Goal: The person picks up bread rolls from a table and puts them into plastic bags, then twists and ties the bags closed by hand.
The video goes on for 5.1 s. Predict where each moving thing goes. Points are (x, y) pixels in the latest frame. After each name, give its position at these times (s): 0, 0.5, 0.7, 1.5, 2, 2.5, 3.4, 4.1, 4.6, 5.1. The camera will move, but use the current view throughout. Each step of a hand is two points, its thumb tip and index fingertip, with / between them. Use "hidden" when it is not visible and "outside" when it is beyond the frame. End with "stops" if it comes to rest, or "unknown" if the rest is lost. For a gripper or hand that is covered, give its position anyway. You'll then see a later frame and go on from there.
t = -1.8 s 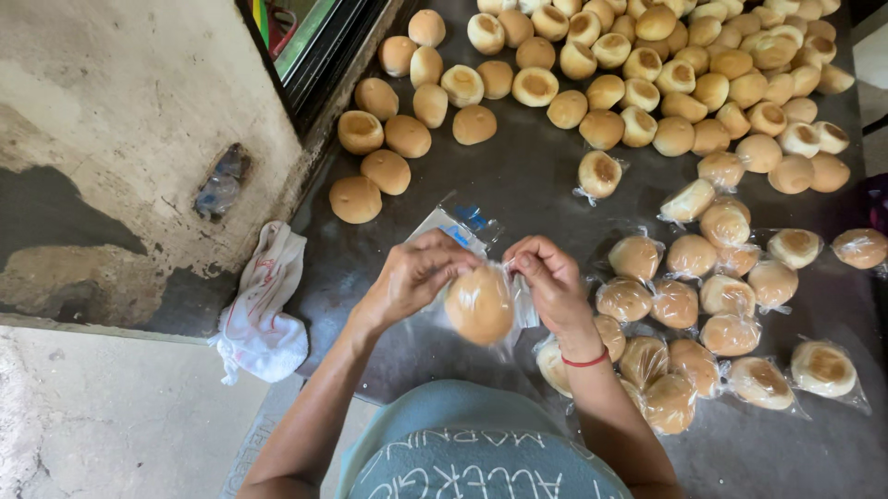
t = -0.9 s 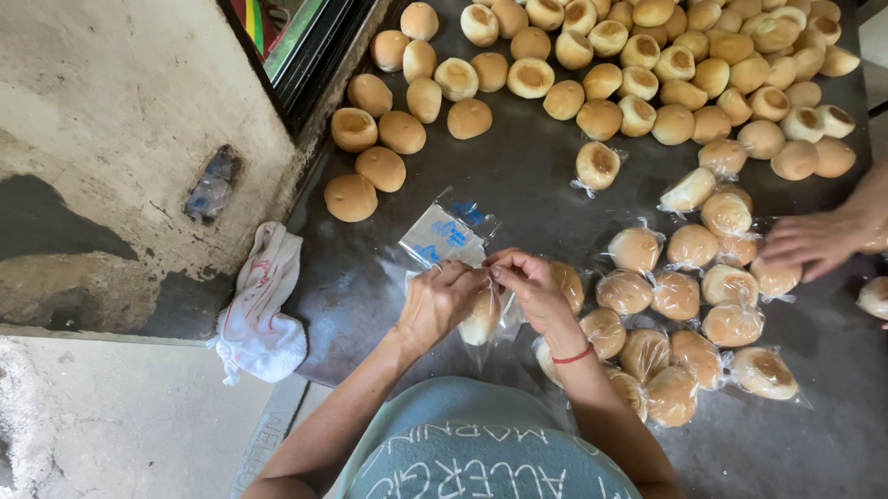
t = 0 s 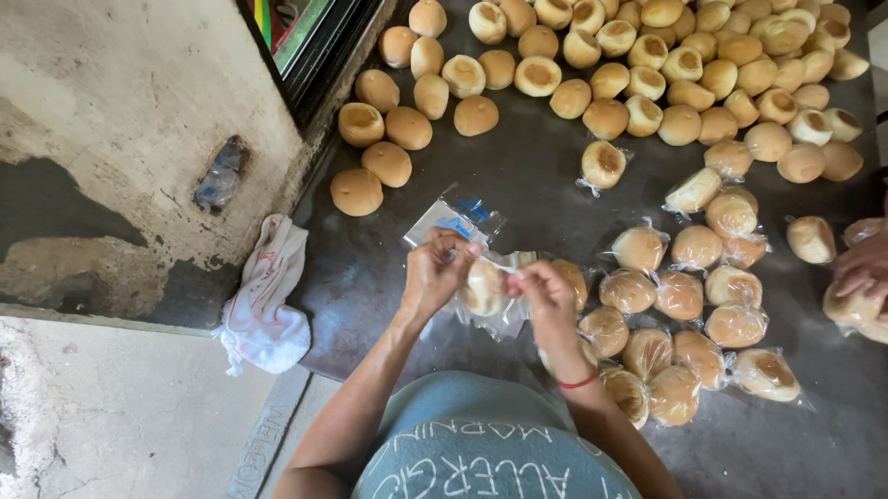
wrapped bread roll: (483, 287) (706, 262) (662, 249) stops
round bread roll: (386, 164) (386, 164) (386, 164) (391, 154) (430, 148) (510, 230) (461, 252) (496, 333) (500, 323) (477, 301)
round bread roll: (357, 191) (357, 191) (357, 191) (357, 191) (412, 168) (535, 337) (493, 362) stops
clear plastic bag: hidden (494, 280) (491, 280) (356, 231) (389, 250) (464, 262) (460, 261) (494, 318) (497, 317) (478, 301)
left hand: (476, 248)/(469, 248) (506, 270)/(501, 249) (481, 265)/(478, 265) (354, 254)/(357, 253) (400, 253)/(390, 236) (475, 271)/(469, 226) (466, 291)/(488, 248) (469, 263)/(467, 259) (483, 290)/(483, 285) (478, 272)/(480, 268)
right hand: (527, 271)/(521, 271) (517, 280)/(511, 266) (514, 275)/(515, 265) (384, 186)/(389, 143) (423, 173)/(456, 143) (534, 237)/(524, 217) (481, 278)/(477, 251) (512, 265)/(510, 267) (493, 273)/(486, 269) (487, 284)/(484, 267)

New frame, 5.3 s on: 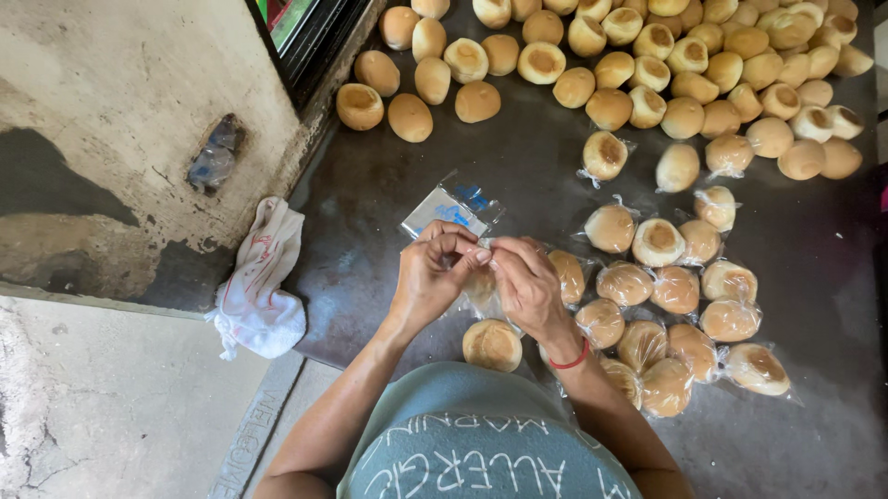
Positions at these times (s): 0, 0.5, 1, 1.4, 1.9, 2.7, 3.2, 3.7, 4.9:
round bread roll: (480, 286) (673, 202) (700, 200) stops
round bread roll: (491, 347) (491, 347) (491, 347) (491, 347) (491, 347) (512, 293) (507, 268) (505, 278) (511, 213)
clear plastic bag: (480, 286) (673, 202) (700, 200) stops
clear plastic bag: hidden (464, 238) (491, 269) (486, 284) (487, 282) (469, 266) (478, 277) (481, 259) (504, 219)
left hand: (477, 254)/(477, 252) (467, 245)/(463, 215) (471, 253)/(471, 252) (473, 274)/(469, 276) (476, 266)/(470, 263) (461, 290)/(468, 259) (474, 279)/(489, 235) (500, 291)/(520, 254) (477, 224)/(480, 233)
right hand: (492, 263)/(492, 250) (639, 243)/(636, 238) (519, 256)/(518, 248) (511, 269)/(515, 273) (517, 282)/(515, 276) (518, 295)/(519, 260) (502, 275)/(528, 235) (511, 288)/(524, 241) (548, 235)/(543, 237)

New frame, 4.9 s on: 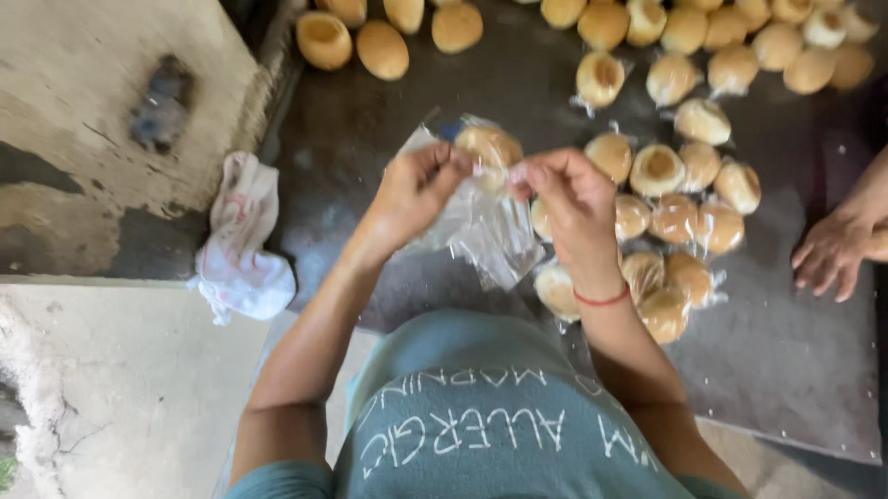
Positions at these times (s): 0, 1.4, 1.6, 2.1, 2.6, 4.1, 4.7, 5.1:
round bread roll: (487, 148) (469, 205) (471, 212) (469, 193) (618, 152) (729, 244) stops
round bread roll: (457, 26) (457, 26) (457, 26) (457, 26) (457, 26) (445, 15) (447, 131) (447, 185)
clear plastic bag: (487, 159) (466, 205) (468, 212) (467, 193) (617, 153) (729, 244) stops
clear plastic bag: hidden hidden hidden hidden (453, 192) (362, 122) (414, 117) (447, 189)
left hand: (458, 167)/(463, 177) (467, 182)/(470, 187) (457, 167)/(469, 175) (446, 157)/(450, 169) (474, 148)/(471, 157) (402, 108)/(389, 83) (429, 145)/(430, 89) (438, 170)/(454, 147)
right hand: (536, 173)/(531, 176) (480, 183)/(470, 172) (482, 184)/(481, 162) (520, 183)/(517, 193) (648, 181)/(643, 177) (440, 12)/(465, 6) (452, 153)/(442, 93) (486, 184)/(485, 182)

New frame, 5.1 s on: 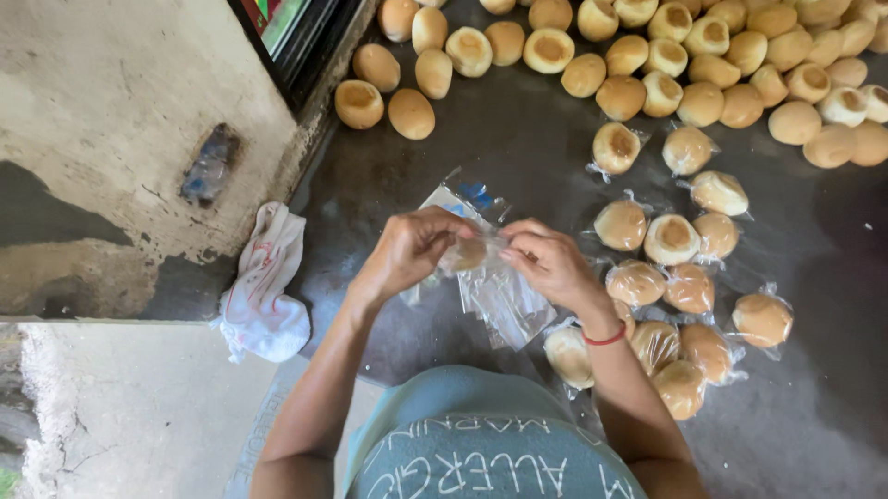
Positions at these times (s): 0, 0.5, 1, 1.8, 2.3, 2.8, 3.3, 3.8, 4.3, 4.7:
round bread roll: (466, 252) (535, 288) (519, 296) (506, 243) (703, 225) (702, 213) stops
round bread roll: (411, 114) (411, 114) (411, 114) (411, 114) (411, 114) (411, 114) (411, 114) (417, 108) (413, 188) (446, 214)
clear plastic bag: (469, 249) (531, 280) (515, 288) (506, 242) (703, 225) (702, 213) stops
clear plastic bag: hidden hidden hidden hidden (521, 255) (510, 250) (497, 239) (399, 168) (400, 220) (437, 194)
left hand: (457, 244)/(473, 224) (488, 238)/(486, 235) (499, 255)/(501, 259) (497, 224)/(499, 226) (529, 228)/(524, 219) (520, 217)/(522, 212) (494, 206)/(492, 215) (383, 177)/(380, 168) (407, 211)/(387, 176) (423, 217)/(425, 155)
right hand: (503, 257)/(503, 254) (551, 244)/(544, 232) (515, 237)/(507, 233) (535, 243)/(537, 241) (570, 251)/(578, 233) (523, 239)/(522, 222) (506, 205)/(527, 193) (417, 111)/(447, 106) (426, 179)/(417, 147) (441, 234)/(446, 186)

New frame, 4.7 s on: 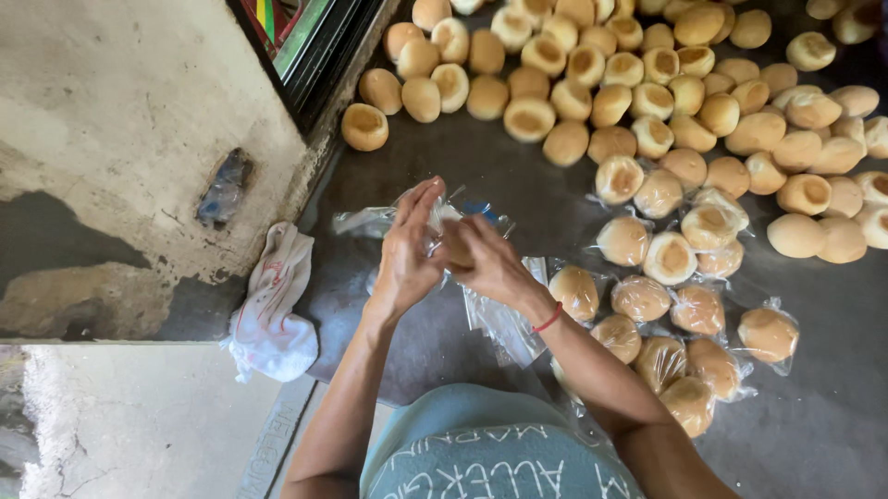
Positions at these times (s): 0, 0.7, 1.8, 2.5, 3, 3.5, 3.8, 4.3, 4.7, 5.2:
round bread roll: (452, 241) (484, 263) (500, 307) (549, 352) (536, 326) (593, 352) (597, 378) (607, 386) hidden hidden
clear plastic bag: (444, 225) (473, 275) (498, 311) (545, 348) (535, 326) (592, 352) (597, 378) (607, 386) hidden hidden
wrapped bread roll: (619, 179) (619, 179) (619, 179) (619, 179) (619, 179) (619, 179) (619, 179) (561, 233) (707, 316) hidden
wrapped bread roll: (640, 299) (640, 299) (640, 299) (640, 299) (640, 299) (640, 299) (640, 299) (640, 299) (802, 338) hidden
wrapped bread roll: (697, 309) (697, 309) (697, 309) (697, 309) (697, 309) (697, 309) (697, 309) (697, 309) (864, 342) hidden
wrapped bread roll: (573, 294) (573, 294) (573, 294) (573, 294) (573, 294) (573, 294) (573, 294) (573, 294) (622, 354) (583, 335)
wrapped bread roll: (615, 340) (615, 340) (615, 340) (615, 340) (615, 340) (615, 340) (615, 340) (615, 340) (754, 372) hidden
wrapped bread roll: (660, 362) (660, 362) (660, 362) (660, 362) (660, 362) (660, 362) (660, 362) (660, 362) (800, 403) hidden
wrapped bread roll: (712, 367) (712, 367) (712, 367) (712, 367) (712, 367) (712, 367) (712, 367) (712, 367) (875, 420) hidden
wrapped bread roll: (687, 405) (687, 405) (687, 405) (687, 405) (687, 405) (687, 405) (687, 405) (687, 405) (814, 449) hidden
wrapped bread roll: (623, 241) (623, 241) (623, 241) (623, 241) (623, 241) (623, 241) (623, 241) (623, 241) (766, 290) hidden
wrapped bread roll: (577, 385) (577, 385) (577, 385) (577, 385) (577, 385) (577, 385) (577, 385) (564, 346) (689, 386) hidden
left hand: (430, 248)/(432, 187) (461, 281)/(470, 226) (477, 269)/(473, 265) (535, 323)/(537, 320) (530, 301)/(534, 301) (577, 317)/(585, 315) (558, 258)/(553, 262) (576, 255)/(558, 222) (717, 327)/(703, 294) (629, 265)/(613, 236)
right hand: (448, 262)/(452, 215) (482, 283)/(479, 236) (536, 280)/(530, 269) (551, 307)/(548, 301) (532, 320)/(544, 301) (603, 365)/(607, 365) (670, 369)/(669, 365) (556, 374)/(552, 353) (666, 412)/(680, 382) (703, 331)/(732, 315)

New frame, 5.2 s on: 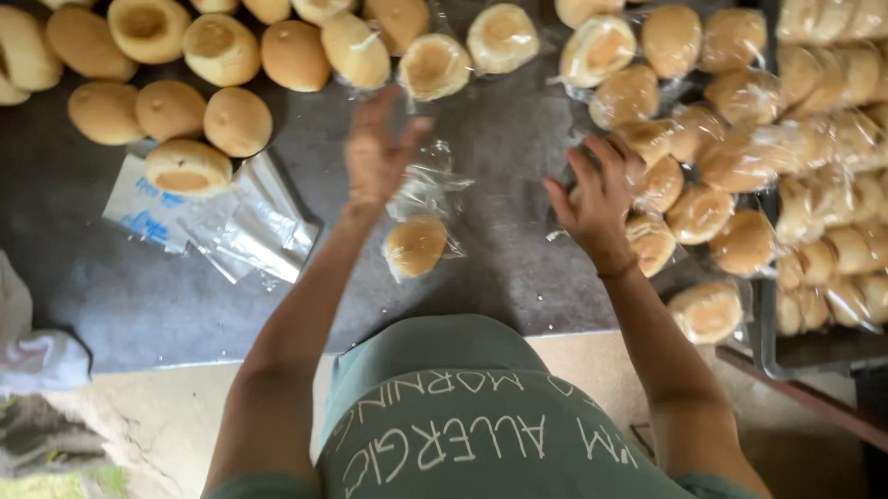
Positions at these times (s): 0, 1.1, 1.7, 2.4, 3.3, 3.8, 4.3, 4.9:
round bread roll: hidden hidden hidden hidden (514, 71) (405, 242) (344, 279) (320, 271)
clear plastic bag: (427, 187) (427, 187) (458, 224) (394, 176) (376, 169) (380, 266) (331, 291) (319, 278)
wrapped bread roll: (415, 245) (568, 202) (559, 227) stops
left hand: (436, 128)/(403, 92) (543, 227)/(530, 172) (456, 176)/(447, 169) (342, 125)/(349, 130) (410, 179)/(377, 128) (388, 263)/(379, 208) (337, 283)/(298, 235) (292, 269)/(264, 250)
right hand: (542, 181)/(566, 151) (753, 186)/(817, 172) (524, 167)/(535, 135) (438, 95)/(443, 95) (559, 84)/outside (420, 270)/(405, 209) (359, 283)/(322, 272) (370, 259)/(368, 247)

